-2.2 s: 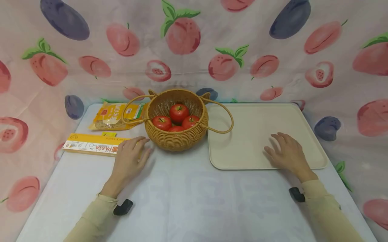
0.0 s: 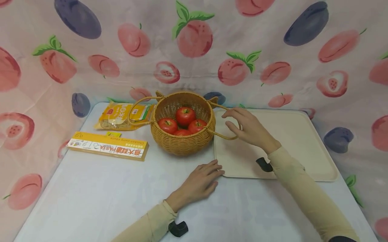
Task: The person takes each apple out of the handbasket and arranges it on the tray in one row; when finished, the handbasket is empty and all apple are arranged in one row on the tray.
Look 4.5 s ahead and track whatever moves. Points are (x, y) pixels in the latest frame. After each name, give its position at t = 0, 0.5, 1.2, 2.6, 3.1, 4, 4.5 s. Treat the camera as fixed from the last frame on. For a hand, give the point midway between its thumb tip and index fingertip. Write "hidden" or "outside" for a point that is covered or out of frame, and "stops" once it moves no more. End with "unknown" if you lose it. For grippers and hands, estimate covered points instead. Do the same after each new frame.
red apple: (198, 128) (198, 128) (198, 128) (192, 129) (192, 129) (191, 122) (194, 118)
right hand: (225, 121) (207, 120) (192, 122) (193, 131) (192, 130) (188, 123) (190, 118)

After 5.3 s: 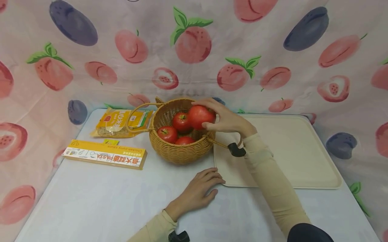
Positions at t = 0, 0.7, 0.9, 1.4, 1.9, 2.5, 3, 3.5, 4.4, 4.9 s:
red apple: (201, 117) (215, 116) (218, 117) (226, 125) (233, 120) (242, 120) (245, 120) (249, 120) (248, 125) (244, 129)
right hand: (198, 115) (212, 113) (217, 114) (225, 121) (233, 118) (241, 118) (244, 117) (248, 116) (245, 122) (242, 125)

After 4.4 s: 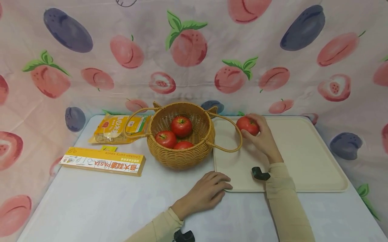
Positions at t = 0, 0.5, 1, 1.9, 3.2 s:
right hand: (245, 124) (241, 128) (240, 128) (243, 120) (191, 132)

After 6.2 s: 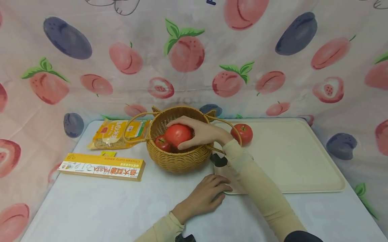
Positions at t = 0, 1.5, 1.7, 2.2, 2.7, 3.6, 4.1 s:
red apple: (178, 135) (196, 131) (200, 131) (210, 129) (216, 129) (234, 121) (244, 120)
right hand: (175, 137) (197, 132) (199, 132) (211, 129) (217, 127) (234, 119) (242, 116)

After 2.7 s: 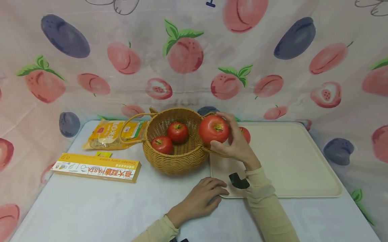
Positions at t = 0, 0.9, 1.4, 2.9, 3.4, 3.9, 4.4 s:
red apple: (214, 130) (232, 123) (242, 122) (259, 126) (261, 132) (260, 135) (261, 136)
right hand: (215, 129) (232, 121) (240, 118) (259, 120) (261, 125) (261, 128) (262, 128)

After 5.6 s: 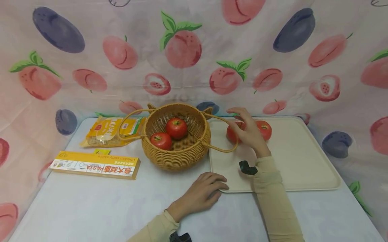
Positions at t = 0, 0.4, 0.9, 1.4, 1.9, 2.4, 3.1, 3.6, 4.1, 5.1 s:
red apple: (176, 128) (176, 128) (176, 128) (176, 128) (176, 128) (176, 129) (175, 132) (181, 138) (180, 138) (183, 125)
right hand: (229, 118) (215, 122) (199, 126) (191, 130) (188, 132) (179, 132) (173, 133) (178, 141) (176, 142) (178, 128)

